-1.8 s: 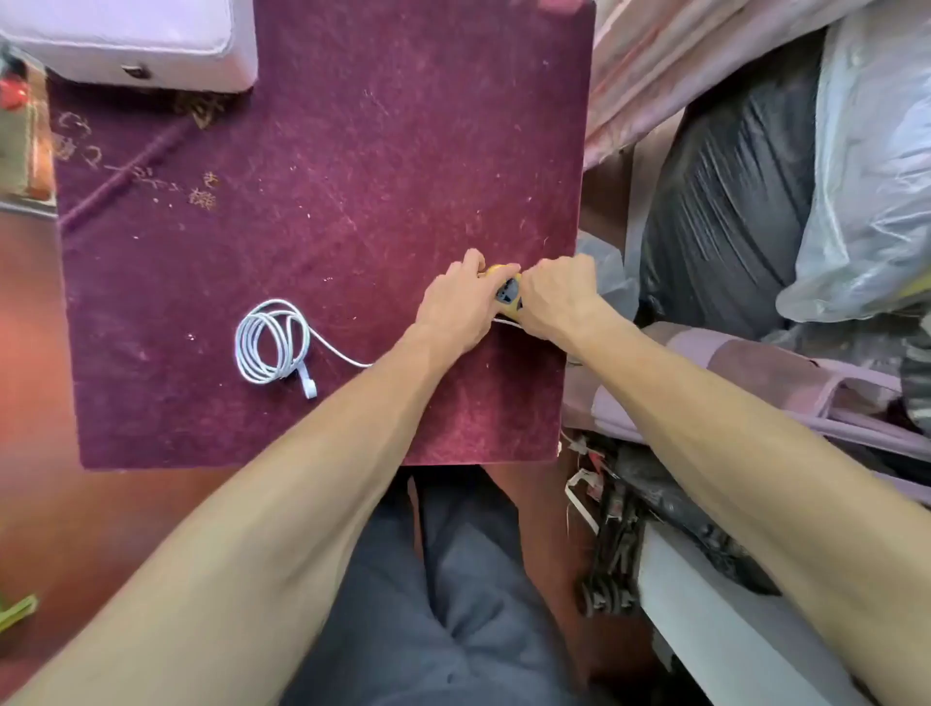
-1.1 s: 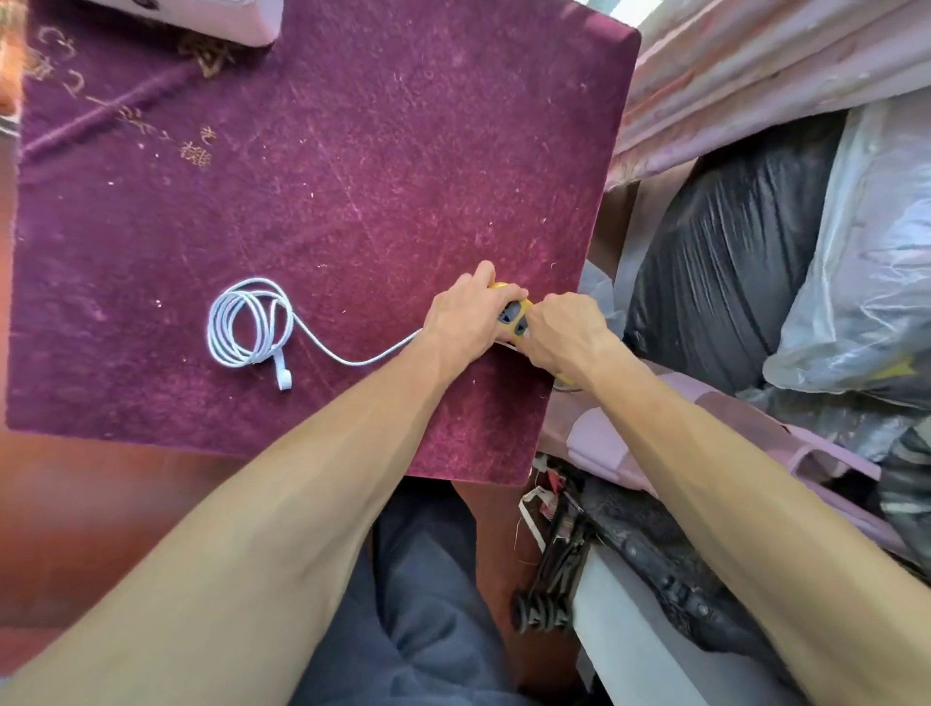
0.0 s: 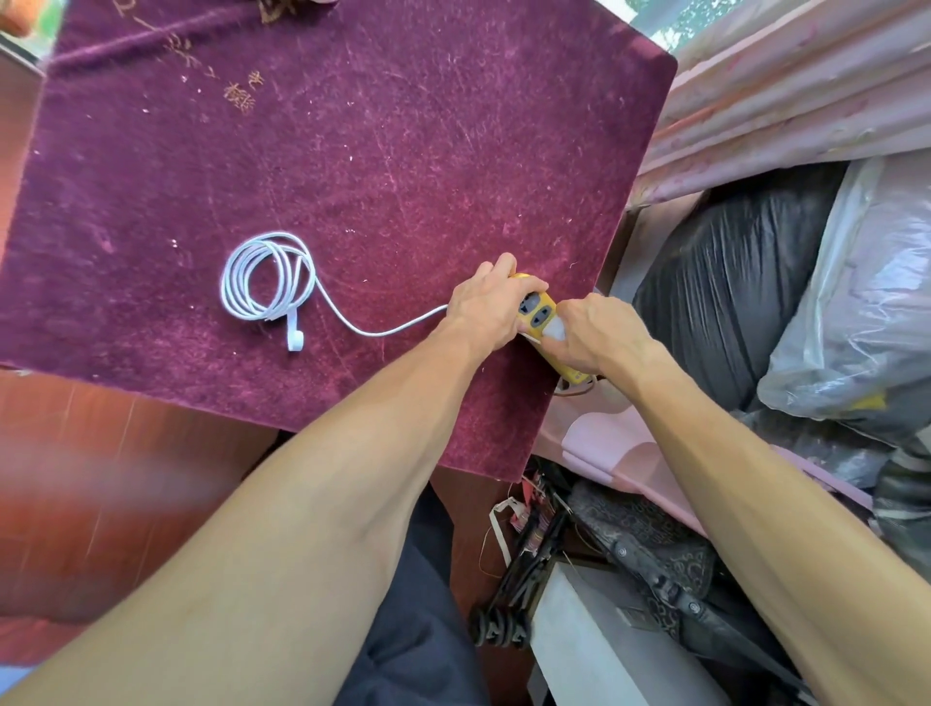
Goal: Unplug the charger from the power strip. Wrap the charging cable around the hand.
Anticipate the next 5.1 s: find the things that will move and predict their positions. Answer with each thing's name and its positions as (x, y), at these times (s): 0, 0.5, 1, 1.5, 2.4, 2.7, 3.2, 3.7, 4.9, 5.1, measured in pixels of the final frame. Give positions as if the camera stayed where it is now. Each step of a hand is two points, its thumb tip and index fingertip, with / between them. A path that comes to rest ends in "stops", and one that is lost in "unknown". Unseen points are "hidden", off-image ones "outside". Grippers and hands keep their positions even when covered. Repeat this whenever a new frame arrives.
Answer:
white charger adapter: (556, 328) (601, 549) outside outside (370, 673) (232, 417) (185, 352) (188, 367) stops
white charging cable with tie: (269, 278) (263, 309) (448, 483) (410, 503) (397, 457) (391, 422) (384, 394) (396, 412) (374, 661) (445, 513)
left hand: (527, 324)/(542, 279) (587, 490)/(576, 506) outside unknown
right hand: (545, 331)/(576, 325) (518, 598)/(596, 535) outside outside outside (459, 564)/(420, 541) (409, 420)/(435, 411) (428, 554)/(443, 464) unknown

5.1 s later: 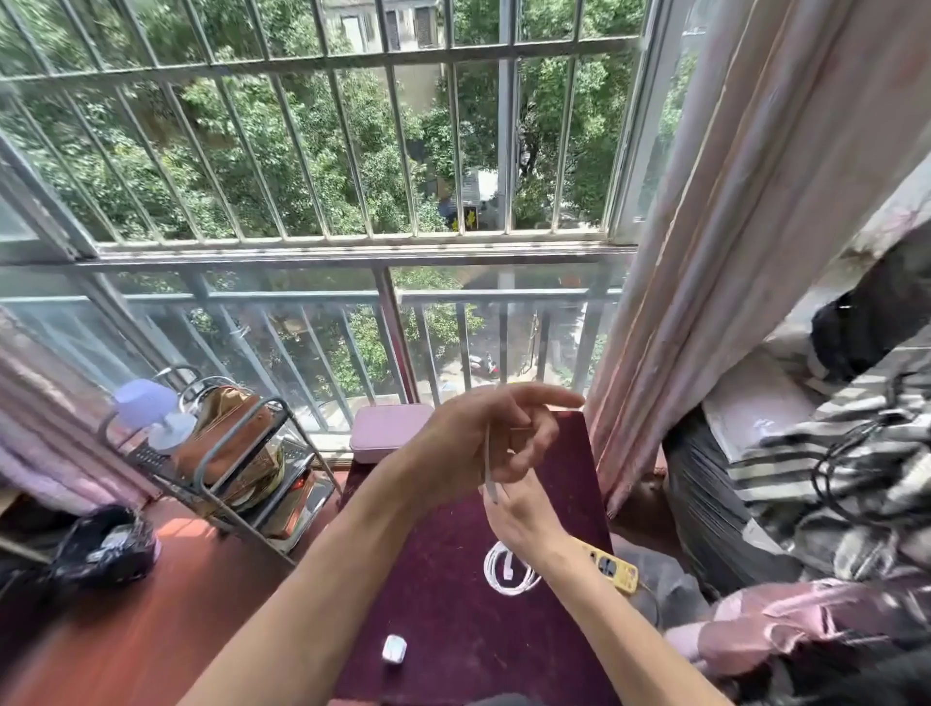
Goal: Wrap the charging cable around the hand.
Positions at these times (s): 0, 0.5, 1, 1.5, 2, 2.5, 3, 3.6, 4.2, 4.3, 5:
white charging cable with tie: (506, 558) (521, 615) (534, 629) (542, 643) (557, 638) (546, 615) (531, 602) (556, 592) (560, 599) (559, 597) (522, 546)
left hand: (525, 426)/(581, 412) (476, 468)/(521, 434) (542, 535)/(581, 533) (560, 493)/(576, 627) (580, 504)/(654, 580) (553, 472)/(580, 453) (508, 454)/(526, 438) (562, 506)/(565, 510) (571, 457)/(593, 504) (574, 462)/(599, 489) (514, 447)/(536, 413)
right hand: (497, 468)/(481, 486) (501, 562)/(492, 559) (505, 547)/(507, 476) (537, 530)/(508, 508) (539, 494)/(538, 499) (520, 496)/(507, 511) (514, 575)/(510, 567) (533, 501)/(526, 492) (550, 448)/(530, 438) (547, 452)/(522, 436) (521, 542)/(505, 550)

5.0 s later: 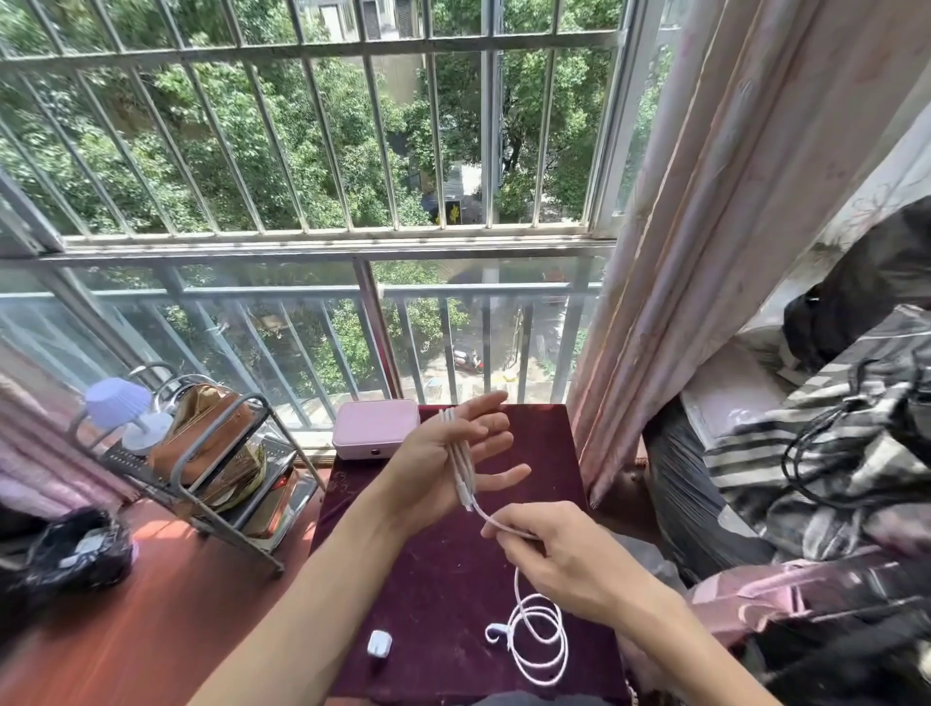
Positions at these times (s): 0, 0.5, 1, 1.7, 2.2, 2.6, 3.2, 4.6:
white charging cable with tie: (502, 536) (510, 538) (520, 517) (524, 502) (480, 481) (475, 507) (512, 509) (472, 515)
left hand: (494, 438)/(516, 404) (525, 488)/(549, 473) (515, 416)/(589, 482) (540, 434)/(576, 409) (502, 436)/(504, 412) (513, 479)/(518, 452) (525, 433)/(571, 506) (488, 434)/(502, 437)
right hand: (502, 532)/(485, 541) (507, 503)/(507, 504) (520, 433)/(526, 429) (533, 428)/(512, 447) (503, 529)/(499, 527) (509, 538)/(511, 535) (515, 463)/(523, 458) (501, 545)/(518, 560)

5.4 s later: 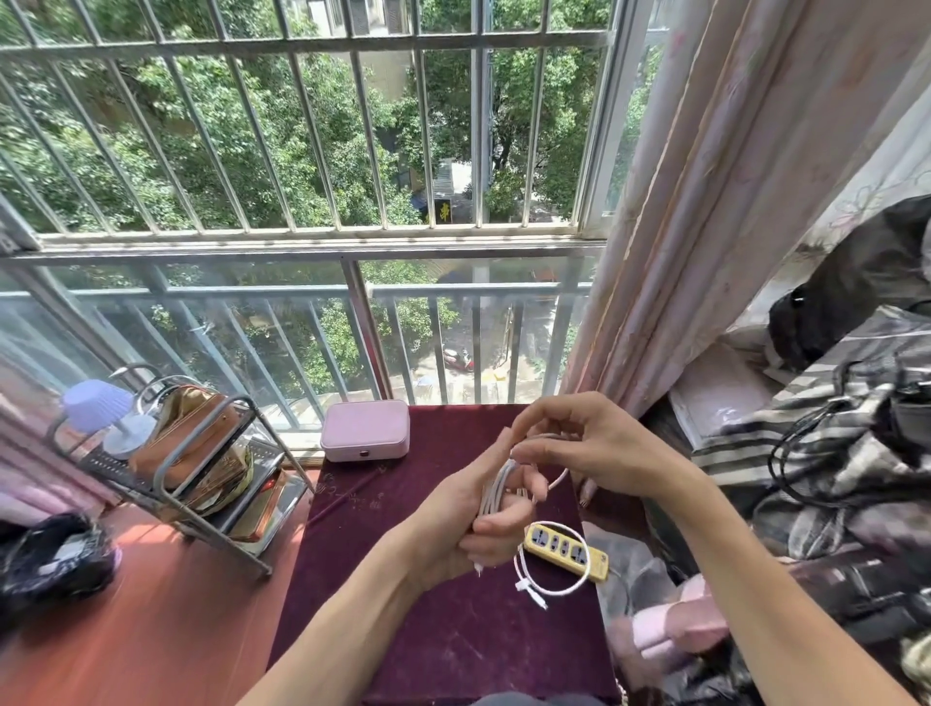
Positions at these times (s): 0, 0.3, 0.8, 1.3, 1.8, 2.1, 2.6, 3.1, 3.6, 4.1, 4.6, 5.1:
white charging cable with tie: (499, 492) (497, 494) (483, 487) (469, 488) (499, 497) (513, 498) (484, 473) (483, 494) (537, 503) (504, 448) (462, 443) (478, 443)
left hand: (514, 433)/(551, 499) (533, 463)/(541, 500) (494, 399)/(519, 414) (504, 443)/(517, 465) (516, 436)/(557, 513) (532, 448)/(563, 488) (492, 408)/(523, 415) (522, 474)/(531, 496) (534, 437)/(566, 515) (488, 397)/(472, 440) (419, 391)/(445, 413) (460, 395)/(486, 416)
right hand: (510, 451)/(508, 443) (520, 444)/(510, 442) (497, 494)/(489, 521) (495, 525)/(501, 526) (507, 459)/(513, 459) (523, 423)/(505, 432) (493, 502)/(503, 527) (506, 523)/(516, 523) (530, 447)/(531, 458) (533, 449)/(515, 450) (518, 498)/(500, 502) (507, 461)/(498, 461)

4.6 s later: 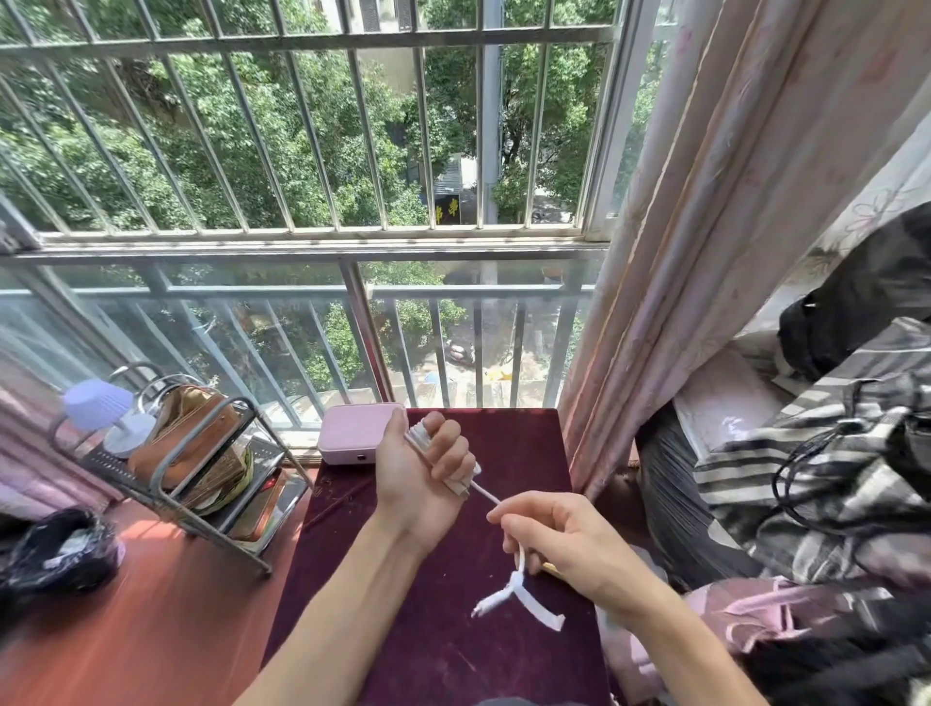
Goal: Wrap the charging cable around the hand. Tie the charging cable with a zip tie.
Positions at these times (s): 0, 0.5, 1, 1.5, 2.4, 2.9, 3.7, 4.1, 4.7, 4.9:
white charging cable with tie: (448, 463) (463, 464) (463, 453) (465, 444) (491, 476) (524, 488) (496, 477) (493, 477) (524, 536) (537, 532)
left hand: (404, 406)/(430, 432) (447, 411)/(473, 435) (457, 409)/(499, 417) (453, 412)/(495, 393) (507, 449)/(520, 444) (524, 452)/(506, 500) (470, 438)/(497, 499) (463, 425)/(496, 466) (508, 475)/(486, 536) (514, 470)/(515, 523)
right hand: (505, 522)/(486, 526) (492, 485)/(484, 484) (483, 468)/(473, 454) (490, 464)/(483, 419) (535, 467)/(508, 437) (543, 469)/(532, 440) (483, 507)/(497, 480) (488, 544)/(498, 540) (527, 423)/(540, 409) (504, 463)/(517, 447)

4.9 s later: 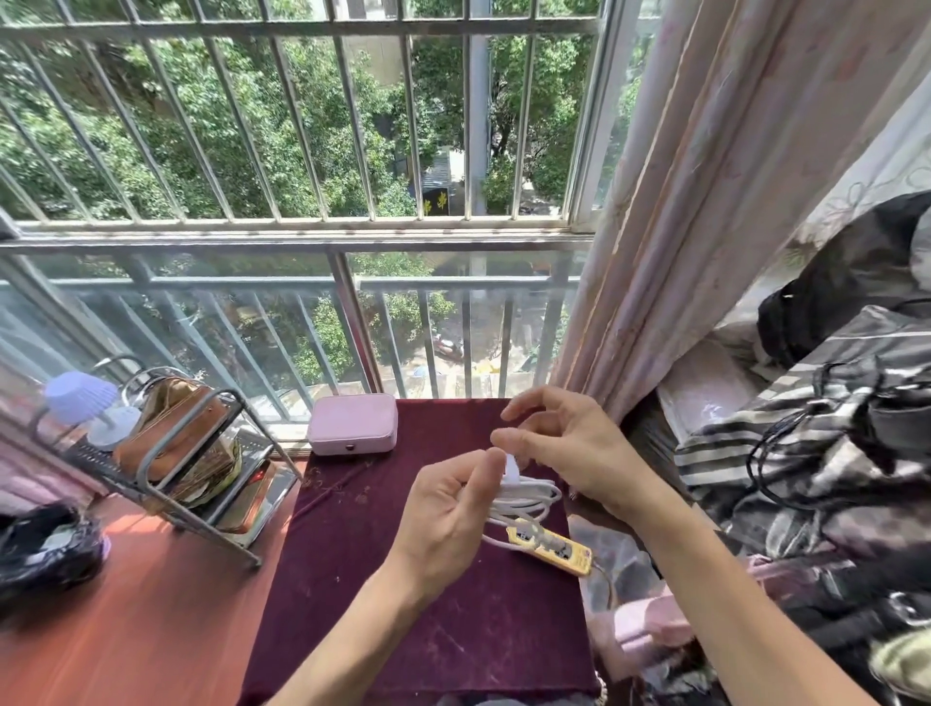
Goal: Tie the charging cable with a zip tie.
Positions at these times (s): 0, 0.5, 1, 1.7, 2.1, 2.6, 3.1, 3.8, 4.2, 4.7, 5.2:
white charging cable with tie: (521, 507) (525, 507) (491, 481) (492, 489) (499, 495) (504, 462) (507, 454) (501, 462) (509, 508) (480, 527) (484, 610)
left hand: (498, 445)/(500, 499) (509, 436)/(527, 480) (457, 411)/(493, 469) (467, 416)/(498, 466) (481, 433)/(491, 481) (485, 445)/(491, 482) (500, 454)/(499, 480) (489, 450)/(493, 476) (495, 448)/(503, 474) (436, 510)/(471, 534) (417, 599)/(426, 619)
right hand: (490, 442)/(502, 427) (502, 494)/(497, 481) (498, 513)/(494, 502) (487, 492)/(484, 486) (500, 463)/(498, 457) (521, 447)/(519, 442) (516, 448)/(509, 452) (514, 461)/(500, 477) (513, 436)/(492, 475) (514, 499)/(482, 527) (498, 596)/(498, 630)

